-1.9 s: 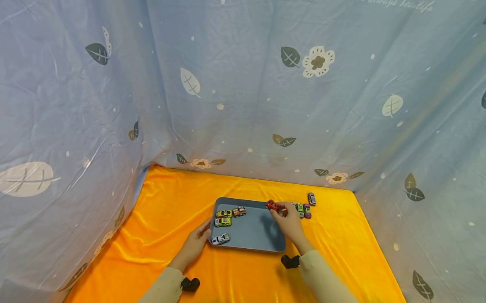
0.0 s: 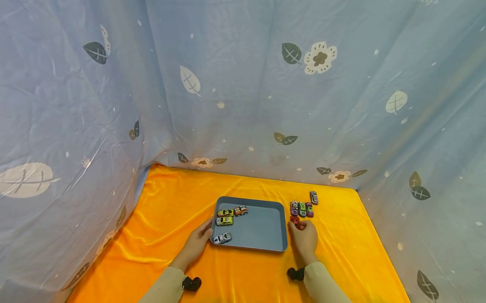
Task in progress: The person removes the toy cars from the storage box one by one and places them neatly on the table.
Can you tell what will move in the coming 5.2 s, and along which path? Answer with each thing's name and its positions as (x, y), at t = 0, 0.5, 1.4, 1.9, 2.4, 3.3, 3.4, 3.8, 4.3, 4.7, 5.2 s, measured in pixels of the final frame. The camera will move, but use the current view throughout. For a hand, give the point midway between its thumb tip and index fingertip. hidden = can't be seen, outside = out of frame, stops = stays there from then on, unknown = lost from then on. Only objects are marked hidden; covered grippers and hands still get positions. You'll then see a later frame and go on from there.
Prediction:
silver toy car: (314, 198) (314, 198) (313, 196) (314, 196) (318, 208) stops
right hand: (297, 225) (312, 208) (319, 202) (319, 203) (322, 216) (322, 218) (323, 217) (324, 213) (300, 200) (259, 210) (227, 232)

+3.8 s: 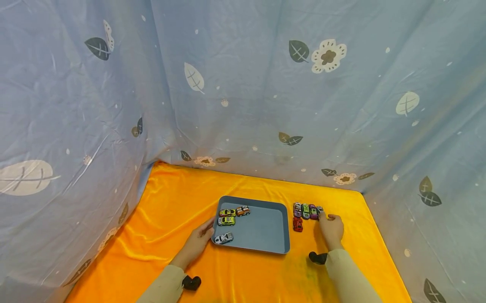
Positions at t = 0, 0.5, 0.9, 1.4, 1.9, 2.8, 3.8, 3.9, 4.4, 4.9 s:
white toy car: (223, 238) (223, 238) (223, 238) (223, 238) (223, 238) (224, 238) (277, 206) (283, 206) (302, 214) (313, 223)
right hand: (329, 215) (304, 201) (262, 210) (229, 232) (224, 240) (224, 241) (278, 211) (284, 210) (305, 215) (316, 226)

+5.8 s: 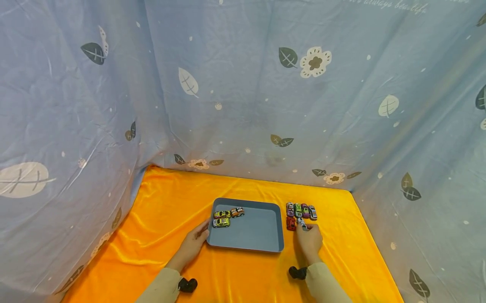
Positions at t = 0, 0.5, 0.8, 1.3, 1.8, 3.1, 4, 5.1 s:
orange and white toy car: (237, 212) (237, 212) (237, 212) (237, 212) (237, 212) (238, 212) (244, 215) (246, 219)
right hand: (306, 228) (306, 227) (306, 227) (285, 207) (247, 210) (240, 214) (245, 218) (247, 222)

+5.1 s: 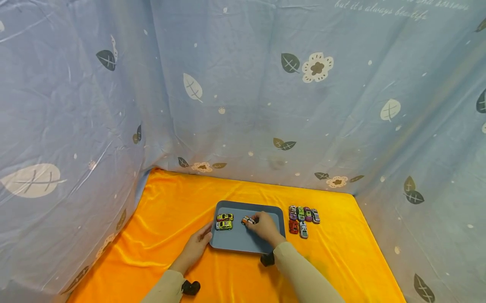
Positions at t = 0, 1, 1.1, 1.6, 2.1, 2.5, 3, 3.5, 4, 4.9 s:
orange and white toy car: (248, 221) (283, 212) (289, 211) (313, 221) (314, 227) stops
right hand: (250, 225) (283, 214) (289, 214) (315, 225) (317, 233) (315, 232) (315, 233) (315, 233) (315, 233) (297, 212)

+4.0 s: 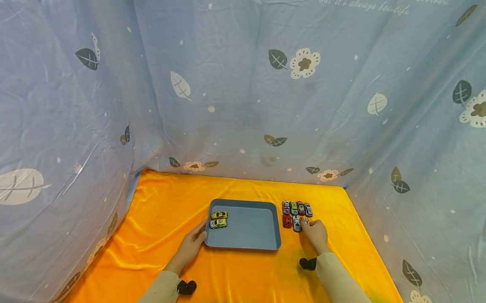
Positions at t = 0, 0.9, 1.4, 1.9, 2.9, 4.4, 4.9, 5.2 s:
lime yellow and silver toy car: (218, 223) (218, 223) (218, 223) (218, 223) (220, 224) (258, 209) (282, 213) (298, 217)
right hand: (308, 227) (290, 207) (251, 208) (226, 219) (219, 227) (257, 211) (282, 215) (298, 217)

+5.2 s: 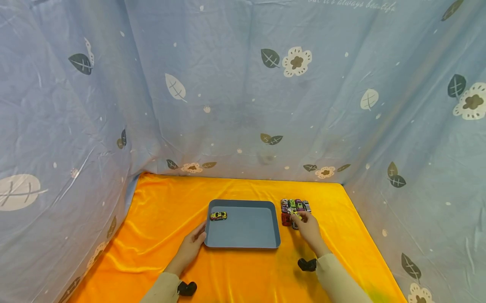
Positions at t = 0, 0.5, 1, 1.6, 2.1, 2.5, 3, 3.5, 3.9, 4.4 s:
lime yellow and silver toy car: (295, 215) (308, 215) (315, 217) (314, 219) stops
right hand: (296, 214) (311, 217) (318, 218) (318, 219) (317, 219) (319, 219) (317, 220) (321, 213) (292, 203) (246, 209)

